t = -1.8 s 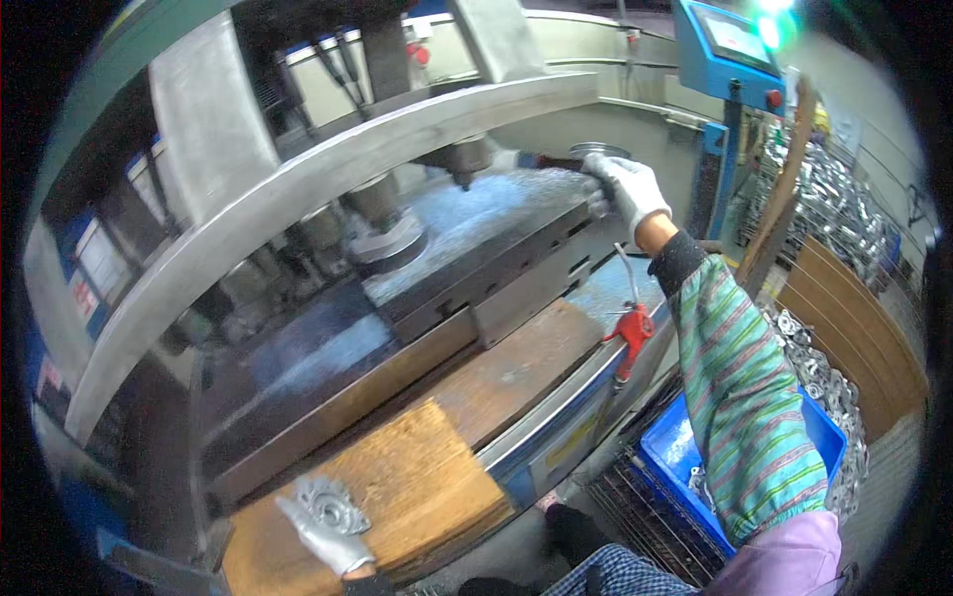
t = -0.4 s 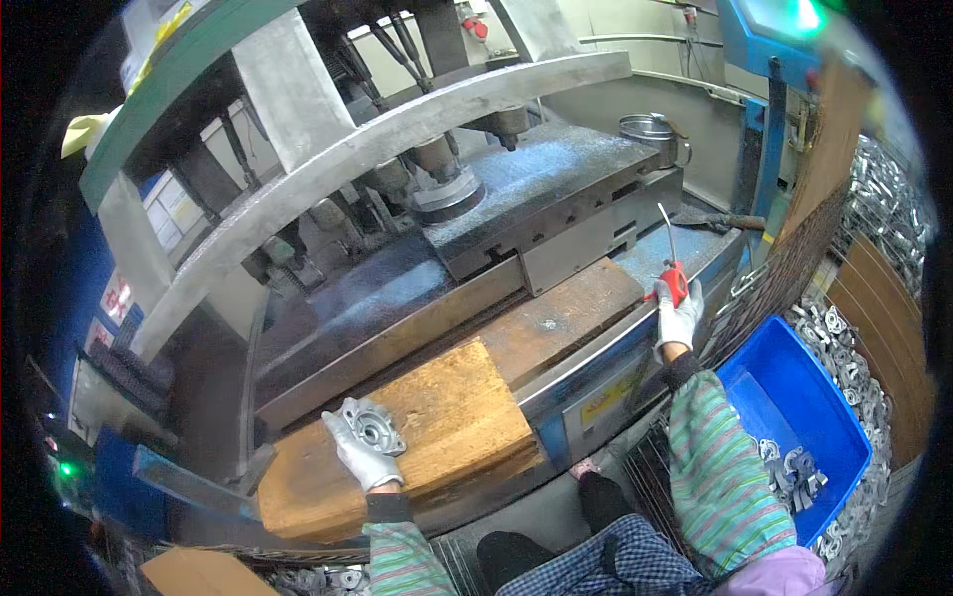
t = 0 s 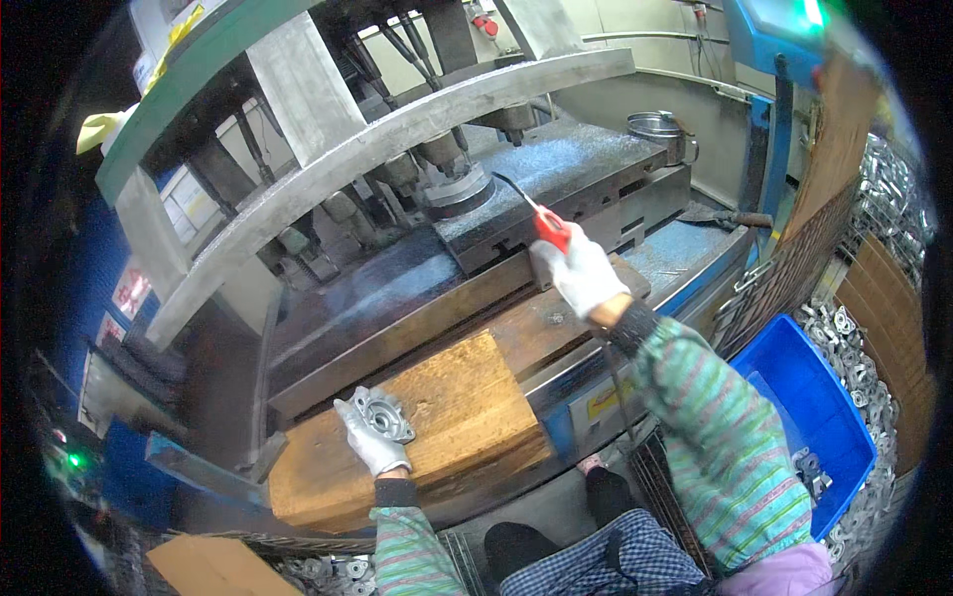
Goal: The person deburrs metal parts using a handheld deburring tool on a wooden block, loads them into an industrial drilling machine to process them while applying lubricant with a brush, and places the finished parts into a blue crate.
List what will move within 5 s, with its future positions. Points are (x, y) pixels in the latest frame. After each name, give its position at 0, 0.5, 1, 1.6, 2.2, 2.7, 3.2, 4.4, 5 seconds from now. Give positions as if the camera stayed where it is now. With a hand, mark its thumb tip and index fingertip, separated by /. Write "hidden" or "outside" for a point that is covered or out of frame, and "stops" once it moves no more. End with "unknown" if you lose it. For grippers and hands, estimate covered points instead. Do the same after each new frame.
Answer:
red air blow gun: (551, 228) (484, 208) (488, 439) (482, 464) (477, 464) (477, 464) (487, 453) (484, 452) (476, 439)
left hand: (335, 402)/(366, 393) (336, 401)/(367, 389) (333, 402)/(364, 387) (333, 400)/(363, 391) (330, 403)/(360, 392) (330, 402)/(361, 393) (333, 399)/(359, 401) (321, 423)/(360, 401) (321, 425)/(359, 401)
right hand: (541, 247)/(557, 232) (486, 226)/(500, 223) (481, 457)/(483, 431) (482, 483)/(495, 465) (474, 483)/(488, 470) (473, 483)/(488, 468) (481, 474)/(491, 458) (479, 478)/(488, 459) (470, 459)/(480, 443)

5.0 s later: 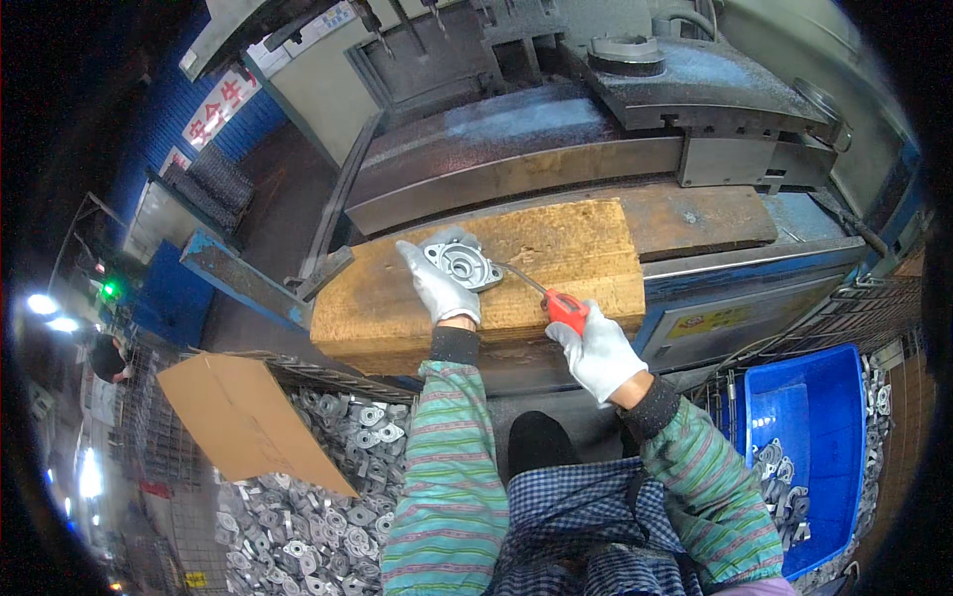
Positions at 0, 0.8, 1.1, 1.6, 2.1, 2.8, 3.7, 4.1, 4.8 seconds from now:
red air blow gun: (564, 310) (530, 307) (522, 306) (526, 309) (525, 299) (524, 303) (551, 314) (569, 328) (790, 181)
cast metal flange part: (462, 265) (463, 264) (463, 264) (465, 265) (464, 265) (464, 264) (463, 266) (462, 264) (499, 298)
left hand: (397, 247)/(449, 232) (393, 249)/(446, 229) (392, 251)/(448, 230) (389, 253)/(452, 231) (389, 254)/(452, 232) (388, 253)/(453, 233) (391, 252)/(450, 231) (389, 251)/(447, 231) (430, 267)/(484, 257)
right hand: (554, 329)/(569, 316) (521, 326)/(535, 313) (513, 328)/(529, 313) (516, 330)/(532, 317) (516, 319)/(534, 305) (514, 323)/(533, 308) (538, 332)/(547, 319) (557, 347)/(567, 334) (770, 190)/(780, 175)

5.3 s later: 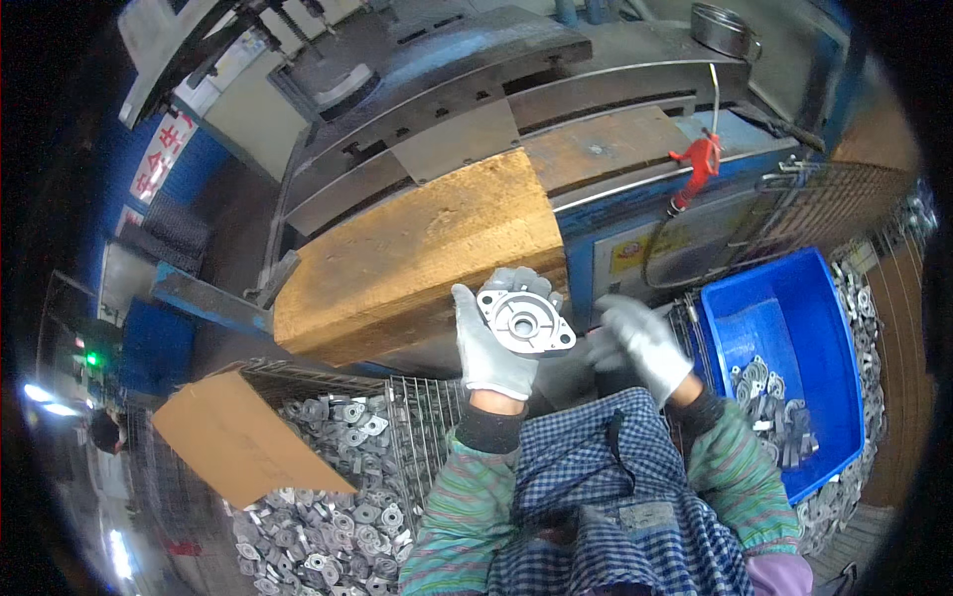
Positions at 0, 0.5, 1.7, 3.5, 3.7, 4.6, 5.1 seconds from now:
cast metal flange part: (524, 322) (535, 356) (748, 336) hidden hidden hidden hidden
cast metal flange part: hidden hidden hidden hidden (389, 517) (364, 486) (309, 282)
left hand: (455, 279)/(502, 282) (483, 316)/(520, 325) (598, 309)/(612, 325) (392, 519)/(394, 522) (401, 512)/(395, 509) (380, 482)/(366, 479) (319, 298)/(303, 277)
right hand: (619, 309)/(616, 285) (593, 361)/(571, 345) (747, 336)/(740, 341) (787, 338)/(783, 348) (803, 340)/(801, 346) (782, 337)/(782, 339) (675, 278)/(677, 257)

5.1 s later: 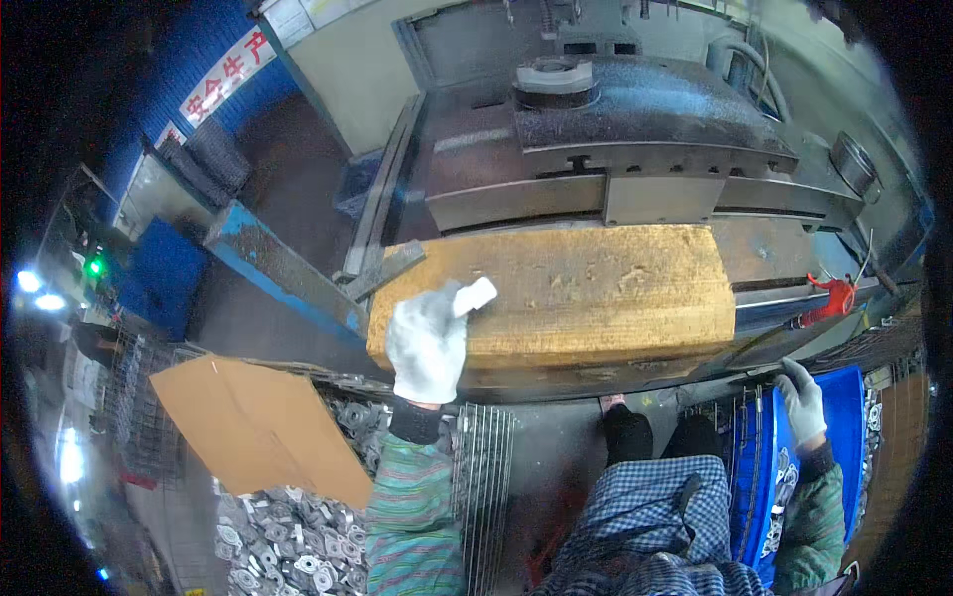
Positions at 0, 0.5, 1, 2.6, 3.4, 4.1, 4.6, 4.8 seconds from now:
cast metal flange part: (554, 69) (554, 69) (543, 79) (718, 270) (718, 270) (696, 244) (672, 237) (677, 232)
cast metal flange part: (465, 299) (499, 297) (497, 302) (556, 74) stops
left hand: (459, 318)/(451, 287) (478, 312)/(468, 291) (500, 338)/(492, 325) (537, 80)/(536, 76) (601, 120)/(582, 102) (713, 256)/(701, 207) (694, 267)/(687, 229) (699, 259)/(694, 225)
right hand: (781, 381)/(785, 362) (719, 270)/(712, 245) (552, 88)/(553, 88) (762, 258)/(763, 249) (757, 255)/(759, 246) (754, 252)/(756, 245) (752, 250)/(754, 247) (762, 259)/(766, 248)

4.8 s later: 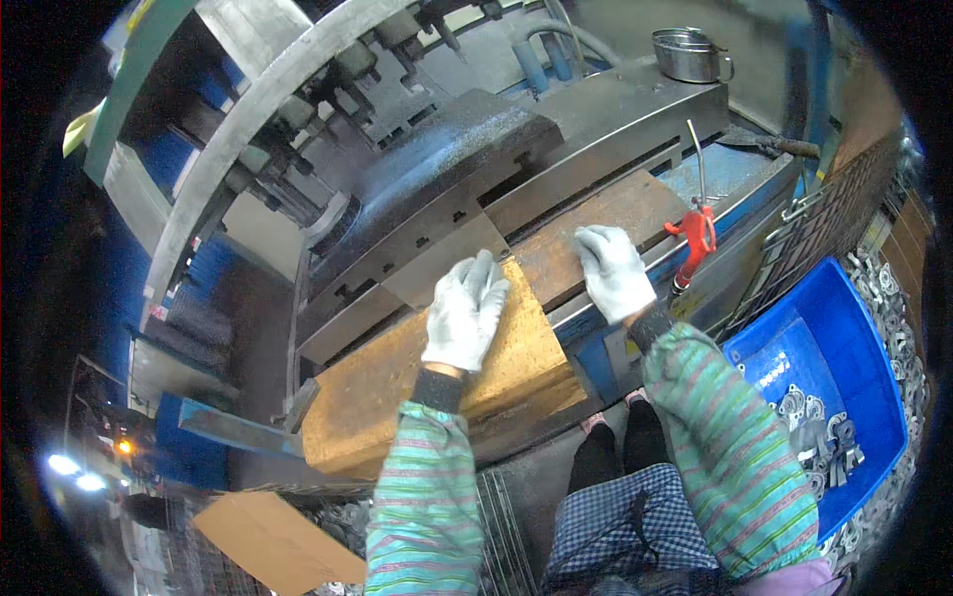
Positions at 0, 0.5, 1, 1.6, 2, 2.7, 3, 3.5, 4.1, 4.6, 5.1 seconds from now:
red air blow gun: (695, 234) (694, 224) (542, 406) (516, 401) (519, 394) (478, 378) (468, 376) (468, 361) (470, 363) (471, 364) (468, 373)
cast metal flange part: (479, 283) (418, 342) stops
left hand: (507, 297)/(491, 268) (367, 318)/(397, 309) (364, 332)/(397, 318) stops
right hand: (587, 253)/(584, 239) (666, 222)/(692, 203) (532, 425)/(542, 395) (506, 419)/(525, 396) (508, 410)/(530, 393) (471, 395)/(493, 375) (460, 393)/(484, 373) (462, 378)/(485, 359) (462, 380)/(483, 361) (463, 382)/(486, 363) (461, 388)/(483, 368)

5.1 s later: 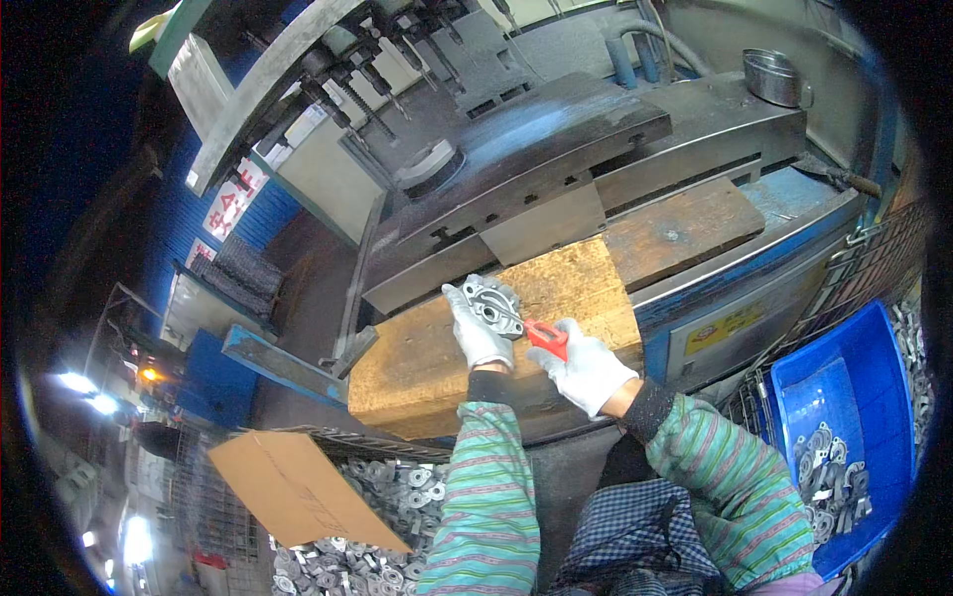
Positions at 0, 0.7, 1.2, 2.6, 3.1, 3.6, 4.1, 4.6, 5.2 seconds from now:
red air blow gun: (545, 338) (551, 333) (584, 377) (588, 370) (589, 372) (590, 360) (586, 371) (551, 335) (585, 326)
right hand: (535, 353)/(556, 338) (538, 352)/(560, 338) (568, 393)/(586, 379) (574, 383)/(594, 369) (574, 389)/(592, 374) (574, 374)/(596, 362) (570, 384)/(593, 371) (539, 352)/(562, 339) (575, 334)/(594, 324)

